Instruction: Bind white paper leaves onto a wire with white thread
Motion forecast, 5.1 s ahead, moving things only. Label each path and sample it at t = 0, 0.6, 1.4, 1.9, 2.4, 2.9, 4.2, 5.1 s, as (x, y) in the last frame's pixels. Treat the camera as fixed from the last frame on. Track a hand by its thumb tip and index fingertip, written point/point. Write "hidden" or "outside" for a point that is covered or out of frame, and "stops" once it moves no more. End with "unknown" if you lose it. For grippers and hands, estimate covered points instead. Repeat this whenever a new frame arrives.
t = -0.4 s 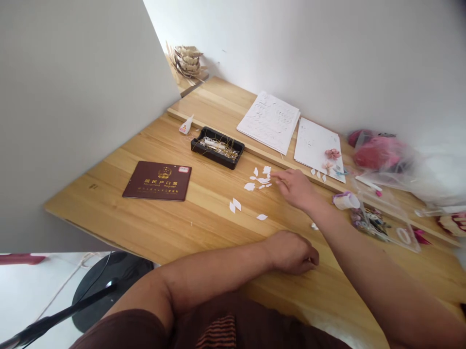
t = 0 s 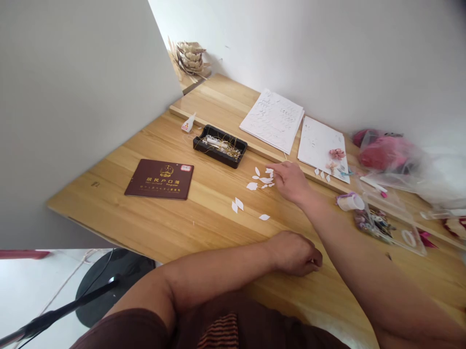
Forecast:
right hand: (275, 173)/(264, 169) (273, 176)/(265, 171) (271, 174)/(265, 171) (275, 177)/(267, 174) (283, 194)/(266, 189) (282, 193)/(265, 189) (270, 183)/(258, 176) (251, 214)/(242, 211)

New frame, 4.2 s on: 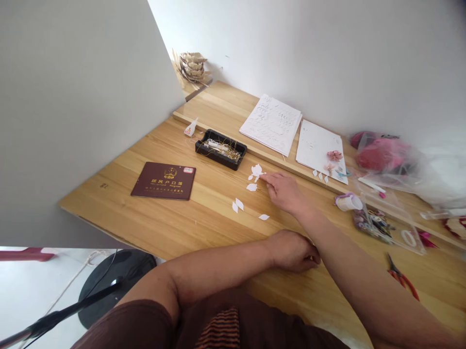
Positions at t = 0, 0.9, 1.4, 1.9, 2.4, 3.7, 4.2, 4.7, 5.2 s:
white paper leaf: (240, 204) (242, 203) (249, 208) (248, 210) (248, 210) (253, 211) (255, 215) stops
right hand: (270, 184)/(259, 178) (251, 213)/(243, 211) (250, 212)/(253, 209) (252, 212)/(256, 215) (270, 212)/(269, 217) (251, 208)/(248, 208) (248, 205)/(244, 208) (262, 203)/(260, 201) (257, 202)/(259, 206)

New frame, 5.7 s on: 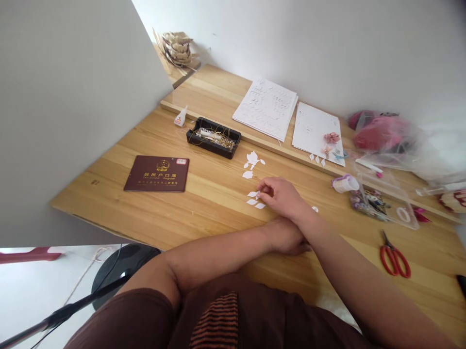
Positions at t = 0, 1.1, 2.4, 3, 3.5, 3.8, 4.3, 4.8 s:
right hand: (259, 193)/(258, 193) (255, 187)/(254, 189) (262, 205)/(263, 205) (261, 201)/(259, 203) (252, 201)/(252, 202) (258, 196)/(258, 200) (331, 204)/(329, 209) (324, 216)/(321, 219)

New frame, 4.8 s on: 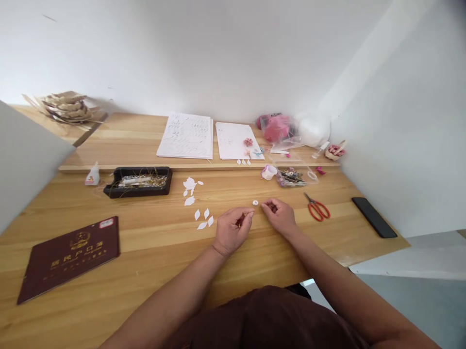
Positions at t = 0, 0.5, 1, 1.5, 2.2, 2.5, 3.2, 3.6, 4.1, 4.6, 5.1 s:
small white thread bobbin: (256, 203) (256, 203) (256, 203) (256, 203) (256, 203) (258, 202) (265, 213) stops
left hand: (251, 214)/(254, 214) (249, 213)/(251, 211) (254, 198)/(252, 198) (254, 209)/(256, 209) (249, 204)/(250, 205) (252, 206)/(250, 202) (265, 217)/(263, 209) (267, 219)/(265, 212) (271, 223)/(265, 214) stops
right hand: (263, 205)/(263, 208) (270, 201)/(269, 204) (270, 201)/(269, 205) (267, 202)/(267, 207) (259, 204)/(260, 202) (257, 202)/(258, 201) (264, 222)/(267, 214) (265, 223)/(261, 211) (270, 220)/(266, 215) stops

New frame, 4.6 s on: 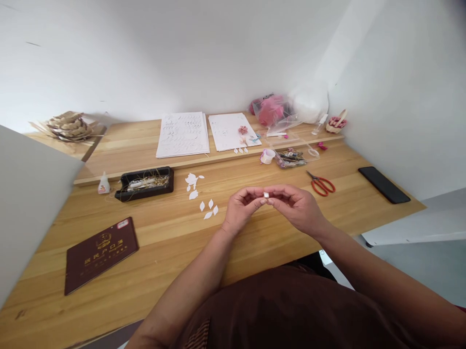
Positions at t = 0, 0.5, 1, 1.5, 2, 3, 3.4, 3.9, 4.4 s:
left hand: (268, 200)/(263, 193) (271, 201)/(263, 194) (269, 199)/(263, 197) (257, 190)/(258, 193) (265, 195)/(261, 197) (256, 188)/(254, 194) (271, 201)/(264, 198) (264, 202)/(264, 199) (264, 201)/(264, 198)

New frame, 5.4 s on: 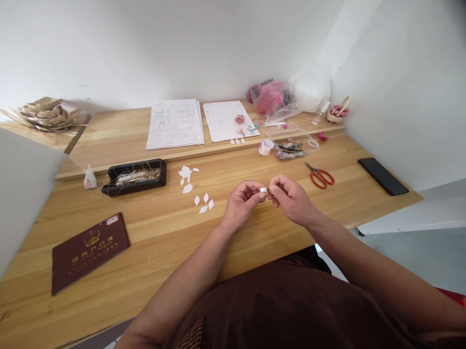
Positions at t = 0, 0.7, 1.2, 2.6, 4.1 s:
left hand: (269, 194)/(262, 190) (263, 190)/(259, 186) (260, 188)/(257, 185) (261, 187)/(261, 187) (256, 181)/(258, 190)
right hand: (268, 186)/(272, 192) (269, 188)/(271, 193) (269, 181)/(273, 191) (276, 176)/(280, 184) (263, 195)/(262, 186)

